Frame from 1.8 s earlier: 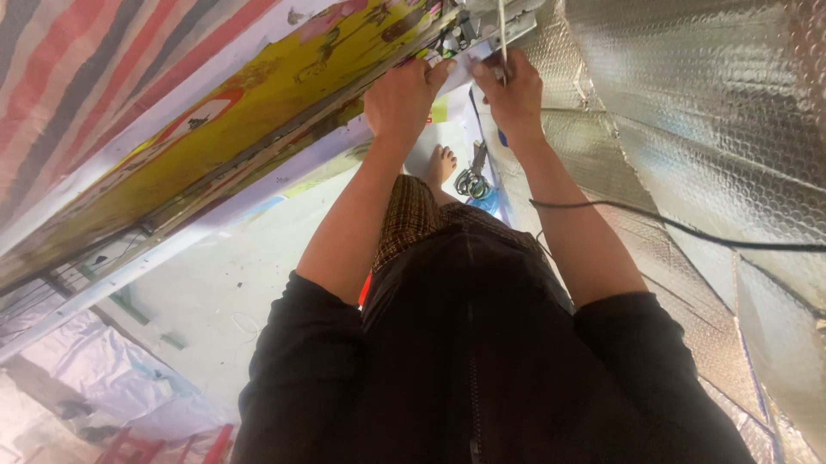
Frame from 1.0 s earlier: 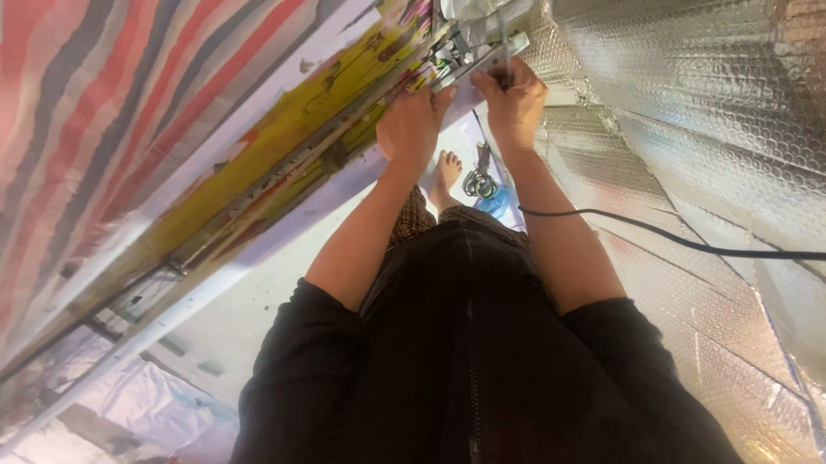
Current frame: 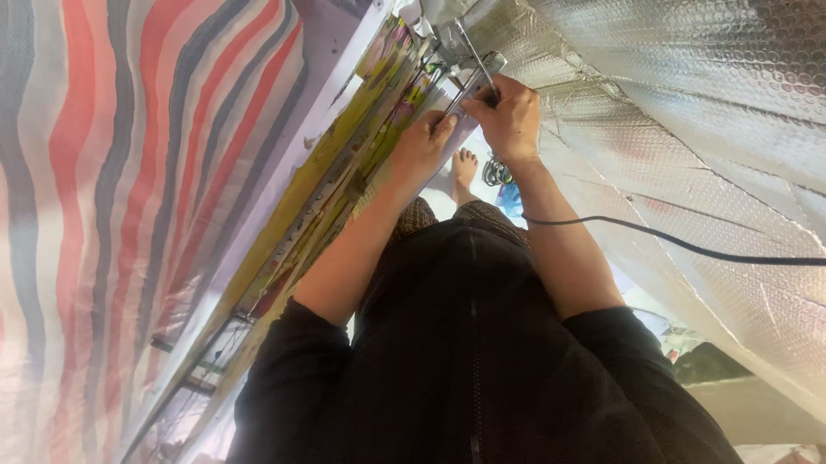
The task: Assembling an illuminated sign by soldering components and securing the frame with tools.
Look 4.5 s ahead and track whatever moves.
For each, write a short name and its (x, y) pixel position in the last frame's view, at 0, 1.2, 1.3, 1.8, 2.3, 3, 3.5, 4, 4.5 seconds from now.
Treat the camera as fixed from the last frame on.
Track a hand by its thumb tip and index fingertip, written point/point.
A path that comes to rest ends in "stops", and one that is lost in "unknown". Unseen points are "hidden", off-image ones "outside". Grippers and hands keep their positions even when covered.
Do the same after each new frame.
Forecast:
blue-handled screwdriver: (490, 85) (501, 97) (500, 97) (476, 98) (485, 84) (483, 83) (497, 77) (496, 73) (494, 70)
thin black wire: (454, 102) (461, 89) (462, 90) (463, 93) (463, 97) (423, 146) (397, 172) (409, 154) (417, 147)
left hand: (452, 122)/(447, 124) (452, 118)/(451, 128) (451, 119)/(450, 127) (451, 124)/(451, 129) (453, 121)/(454, 122) (339, 264)/(334, 255) (323, 264)/(321, 270) (367, 208)/(365, 205) (369, 201)/(367, 199)

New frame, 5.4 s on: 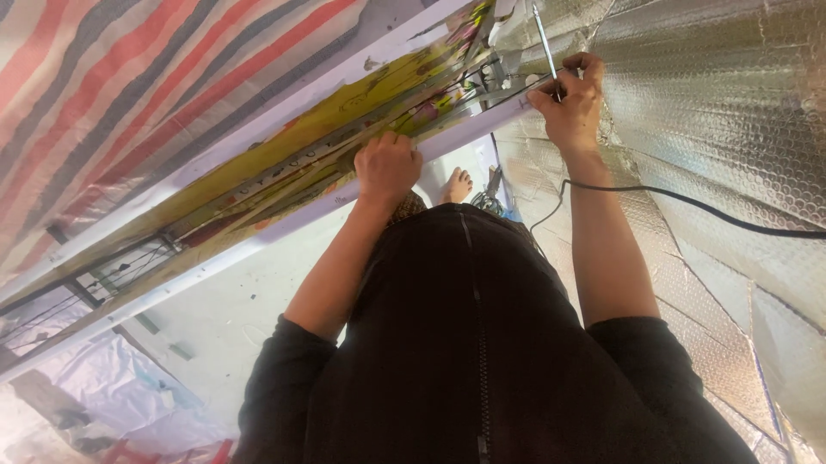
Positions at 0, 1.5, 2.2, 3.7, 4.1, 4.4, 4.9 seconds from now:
blue-handled screwdriver: (555, 77) (559, 73) (561, 71) (573, 82) (581, 85) stops
thin black wire: (471, 110) (469, 108) (442, 129) (427, 159) (408, 167) stops
left hand: (410, 151)/(403, 149) (407, 163)/(393, 143) (317, 182)/(316, 167) (295, 224)/(290, 213) (230, 262)/(204, 252) (200, 279)/(173, 270) (199, 286)/(156, 289)
right hand: (532, 92)/(542, 94) (539, 89)/(547, 89) (539, 89)/(551, 89) (557, 106)/(565, 106) (558, 103)/(572, 107) stops

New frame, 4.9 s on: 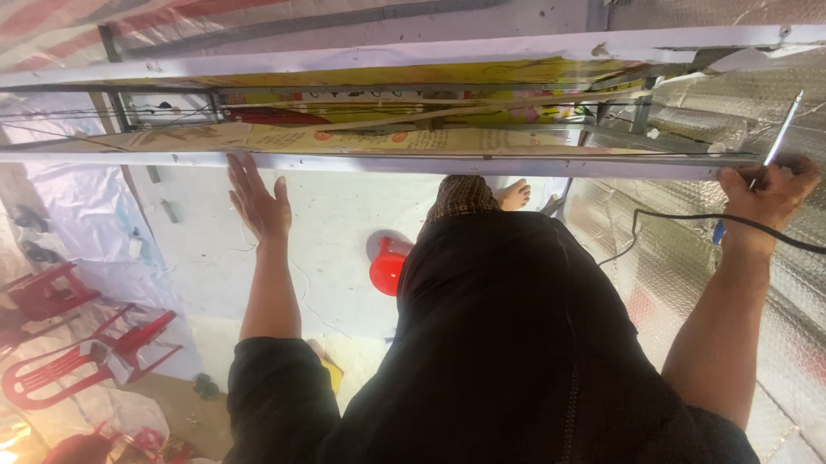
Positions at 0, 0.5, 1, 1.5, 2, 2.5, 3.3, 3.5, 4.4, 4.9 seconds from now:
blue-handled screwdriver: (765, 165) (764, 162) (765, 163) (768, 161) (765, 160) (772, 160) (762, 146) (762, 140) (775, 123) (776, 122)
thin black wire: (523, 155) (522, 157) (523, 155) (525, 151) (523, 152) (525, 147) (613, 141) (663, 136) (726, 122) (733, 122)
left hand: (280, 175)/(241, 158) (274, 183)/(259, 169) (252, 170)/(252, 165) (303, 201)/(304, 197) (268, 203)/(264, 197) (280, 174)/(251, 136) (500, 161)/(509, 137) (608, 154)/(614, 141) (695, 134)/(677, 131) (729, 134)/(690, 128)
right hand: (726, 171)/(740, 180) (722, 171)/(739, 179) (724, 171)/(741, 177) (725, 171)/(738, 180) (723, 168)/(737, 180) (726, 168)/(740, 177) (723, 157)/(736, 159) (725, 147)/(739, 152) (747, 135)/(763, 143) (750, 130)/(777, 136)

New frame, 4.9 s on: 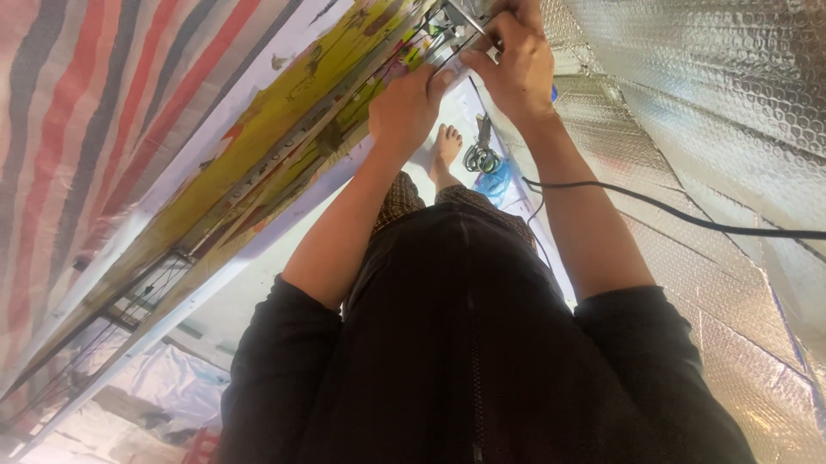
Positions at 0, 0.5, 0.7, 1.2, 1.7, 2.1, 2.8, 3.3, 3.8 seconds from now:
blue-handled screwdriver: (483, 32) (485, 56) (476, 52) (470, 50) (459, 50) (456, 44) (455, 42) (542, 84) hidden
thin black wire: (452, 57) (440, 49) (438, 47) (430, 46) (432, 52) (428, 51) (431, 52) hidden hidden
left hand: (449, 74)/(436, 79) (426, 77)/(415, 83) (425, 75)/(411, 84) (423, 70)/(406, 83) (418, 78)/(406, 82) (418, 74)/(410, 83) (431, 76)/(414, 82) (425, 84)/(410, 95) (407, 95)/(397, 107)
right hand: (473, 52)/(491, 45) (468, 67)/(470, 69) (442, 71)/(459, 85) (451, 58)/(460, 68) (445, 55)/(452, 45) (448, 48)/(456, 44) (444, 54)/(456, 46) (522, 93)/(524, 79) (516, 222)/(516, 226)

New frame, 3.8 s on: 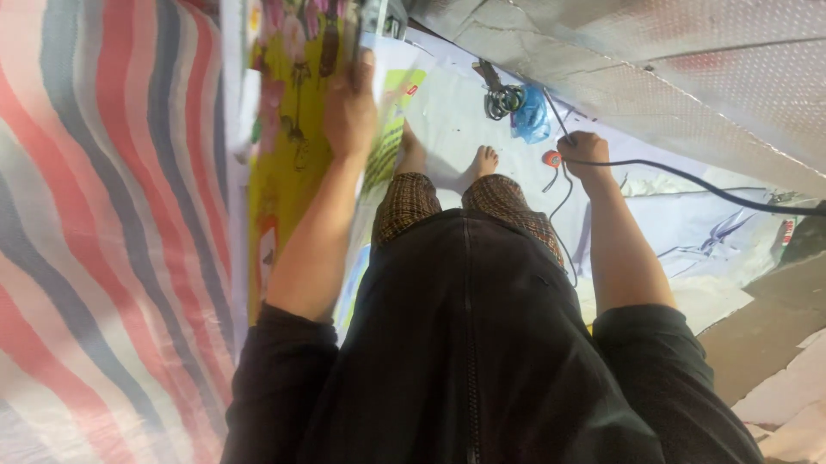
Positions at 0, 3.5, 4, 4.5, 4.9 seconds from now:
small lighter: hidden (535, 135) (546, 138) (556, 132) (524, 150)
right hand: (560, 144)/(563, 149) (533, 134)/(541, 141) (542, 138)/(547, 137) (549, 128)/(552, 126) (514, 147)/(515, 143)

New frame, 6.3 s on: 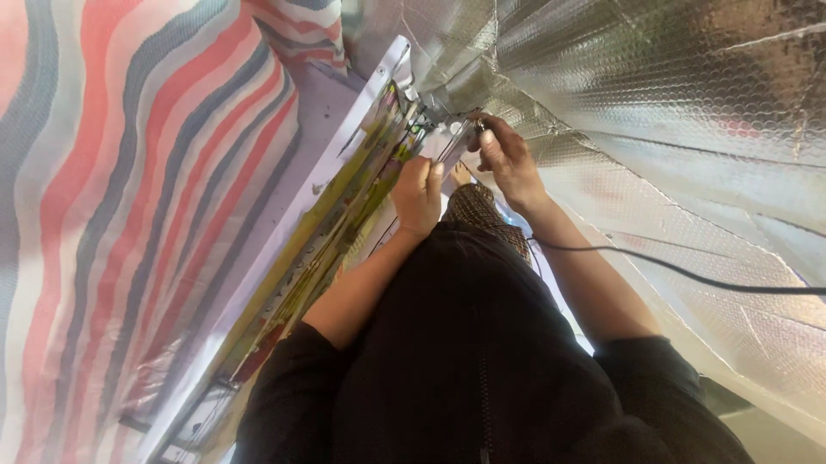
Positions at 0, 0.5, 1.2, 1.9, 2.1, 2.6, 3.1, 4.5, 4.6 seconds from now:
right hand: (476, 130)/(470, 114) (477, 117)/(470, 145) (475, 131)/(475, 129) (478, 112)/(473, 143) (478, 116)/(473, 146) (479, 113)/(475, 145) (479, 117)/(476, 150) (487, 117)/(478, 147) (488, 116)/(478, 146)

